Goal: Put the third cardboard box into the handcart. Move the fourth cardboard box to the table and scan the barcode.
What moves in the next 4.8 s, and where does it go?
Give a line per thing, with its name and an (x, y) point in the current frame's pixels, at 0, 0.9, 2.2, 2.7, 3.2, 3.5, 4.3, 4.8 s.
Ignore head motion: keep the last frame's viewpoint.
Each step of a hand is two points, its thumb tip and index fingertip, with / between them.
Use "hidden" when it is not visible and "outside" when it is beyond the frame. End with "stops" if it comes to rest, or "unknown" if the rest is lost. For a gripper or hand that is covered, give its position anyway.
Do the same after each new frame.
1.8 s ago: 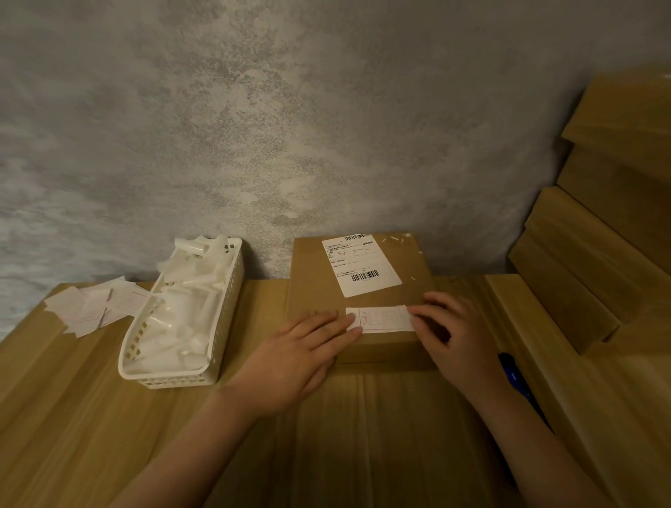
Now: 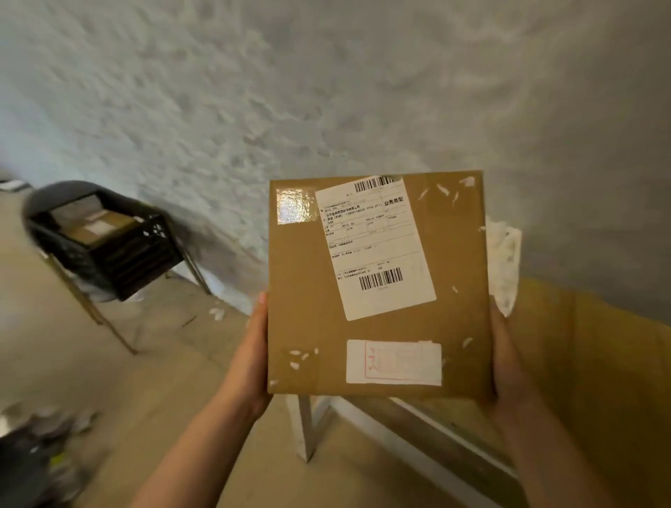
cardboard box with slanted shipping label: (379, 285) (73, 244) (86, 205) (90, 213) (85, 208) (82, 210) (82, 210) hidden
white sticker with red stamp: (394, 362) (100, 270) (105, 213) (108, 221) (104, 215) (99, 211) (99, 211) hidden
left hand: (266, 291)/(308, 295) outside/(30, 269) (53, 218)/(62, 225) (75, 222)/(66, 233) (76, 219)/(59, 226) (73, 216)/(62, 214) (122, 196)/(131, 202) (168, 247)/(189, 257)
right hand: (490, 300)/(445, 301) (133, 221)/(115, 238) (112, 190)/(112, 199) (112, 203)/(119, 209) (107, 199)/(112, 197) (106, 197)/(109, 192) (158, 210)/(163, 210) (180, 310)/(197, 303)

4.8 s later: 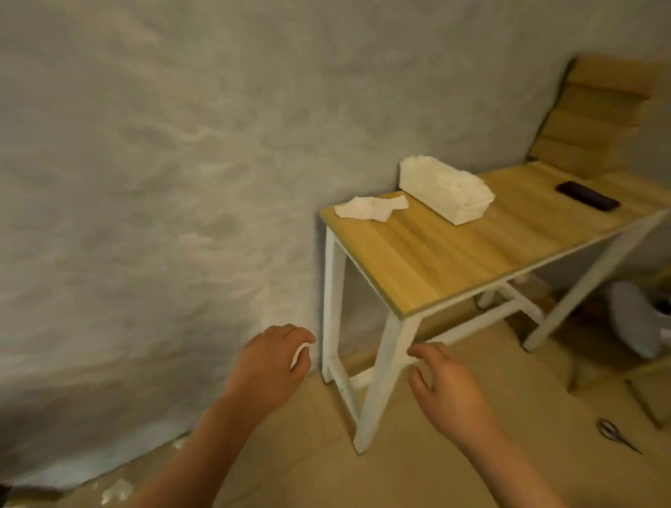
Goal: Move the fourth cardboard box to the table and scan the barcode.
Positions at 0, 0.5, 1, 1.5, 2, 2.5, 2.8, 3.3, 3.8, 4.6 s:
cardboard box with triangular label scrap: (616, 75) (616, 75) (616, 75) (616, 75) (625, 74) (633, 73) (616, 86) (552, 166) (539, 175) (528, 162)
left hand: (306, 348)/(315, 342) (490, 252)/(496, 246) (585, 185)/(583, 186) (639, 111)/(639, 102) (638, 67)/(620, 58) (643, 69)/(635, 55) (623, 92)/(598, 97) (575, 169)/(544, 167) (540, 188)/(507, 183) (514, 196)/(505, 185)
right hand: (411, 367)/(405, 350) (590, 288)/(584, 278) outside outside outside outside (669, 66)/(669, 54) (571, 151)/(561, 146) (569, 163)/(565, 156) (550, 157)/(539, 153)

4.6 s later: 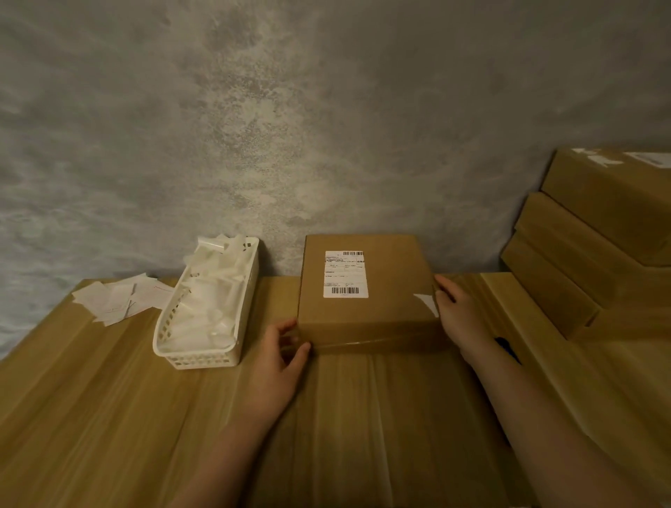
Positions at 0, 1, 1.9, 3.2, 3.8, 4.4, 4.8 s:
black handheld barcode scanner: (507, 351) (500, 381) (469, 322) (412, 337) (414, 336) (410, 331) (410, 313)
right hand: (441, 287)/(436, 271) (471, 403)/(523, 355) (446, 338)/(477, 292) (395, 355)/(420, 318) (403, 353)/(428, 329) (399, 353)/(426, 326) (397, 328)/(429, 295)

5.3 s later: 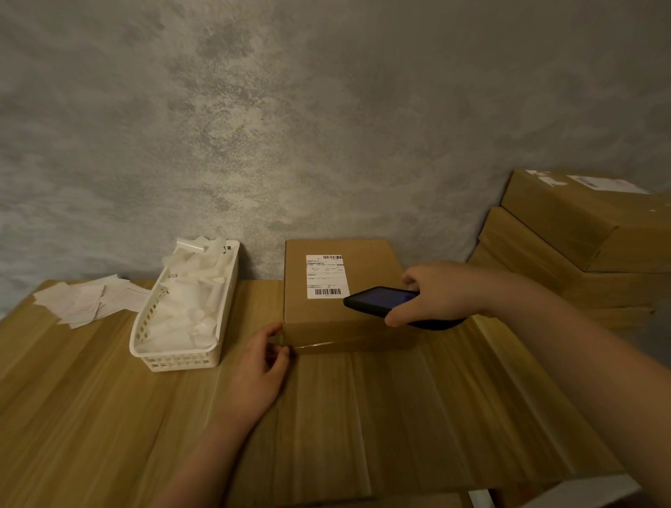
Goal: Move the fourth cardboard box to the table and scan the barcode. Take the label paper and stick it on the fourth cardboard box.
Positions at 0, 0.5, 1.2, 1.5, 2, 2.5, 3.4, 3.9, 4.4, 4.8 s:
black handheld barcode scanner: (391, 305) (460, 327) (474, 373) (466, 365) (473, 371) stops
white sticker with red stamp: hidden hidden hidden hidden hidden (76, 307) (46, 271) (272, 300) (350, 305) (361, 307)
left hand: (287, 348)/(283, 322) (287, 349)/(283, 324) (290, 353)/(287, 325) (292, 364)/(281, 328) (117, 329)/(119, 313) (77, 318)/(84, 315) (49, 276)/(51, 274) (245, 303)/(251, 296) (297, 310)/(309, 306) (317, 317)/(327, 327)
right hand: (379, 320)/(404, 288) (439, 346)/(468, 329) (452, 391)/(491, 354) (444, 365)/(460, 334) (248, 310)/(249, 280) (169, 303)/(177, 281) (202, 294)/(206, 279) (292, 288)/(283, 294) (361, 306)/(358, 292) (373, 309)/(370, 294)

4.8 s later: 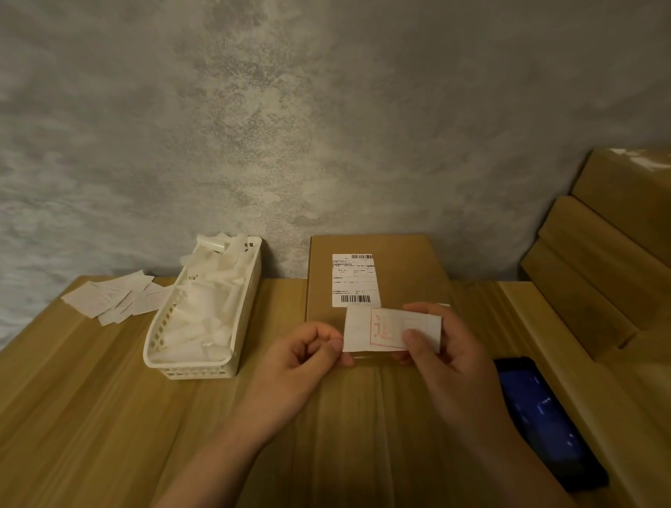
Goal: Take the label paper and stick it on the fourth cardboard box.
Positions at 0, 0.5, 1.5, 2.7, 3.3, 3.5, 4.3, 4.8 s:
white sticker with red stamp: (391, 330) (388, 351) (392, 348) (384, 344) (378, 330) (374, 335) (376, 337) (374, 306)
white sticker backing paper: hidden hidden hidden hidden hidden hidden (364, 343) (231, 310)
left hand: (338, 339)/(349, 351) (329, 323)/(339, 333) (342, 330)/(347, 344) (362, 335)/(367, 345) (376, 335)/(381, 341) (372, 337)/(378, 343) (356, 335)/(361, 343) (215, 314)/(211, 326)
right hand: (407, 334)/(402, 314) (406, 353)/(397, 331) (407, 347)/(398, 328) (396, 327)/(418, 299) (375, 344)/(378, 346) (376, 347)/(379, 349) (378, 342)/(377, 351) (397, 309)/(395, 315)

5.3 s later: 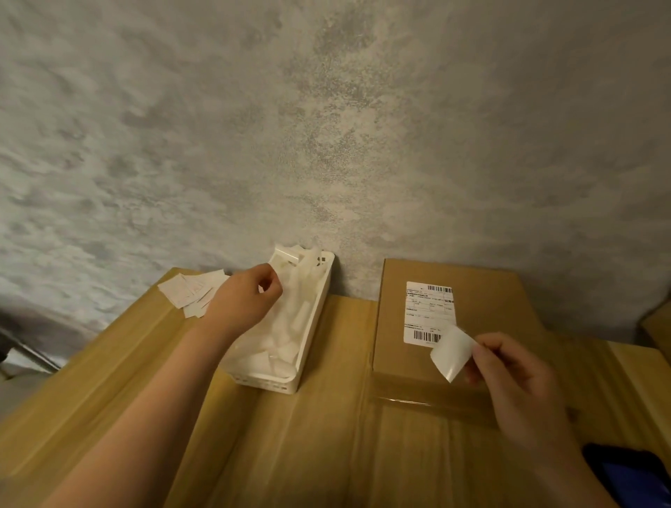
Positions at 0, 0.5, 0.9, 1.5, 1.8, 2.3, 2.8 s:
white sticker with red stamp: (453, 353) (466, 354) (486, 390) (507, 387) (507, 376) (510, 339) (504, 330)
left hand: (279, 280)/(273, 292) (311, 281)/(299, 284) (503, 420)/(486, 389) (471, 376)/(473, 385) (469, 363)/(471, 373) (474, 319)/(466, 333) (475, 314)/(464, 320)
right hand: (469, 349)/(463, 356) (482, 354)/(474, 360) (489, 383)/(479, 389) (540, 395)/(544, 401) (543, 386)/(540, 395) (546, 336)/(546, 353) (530, 325)/(539, 338)

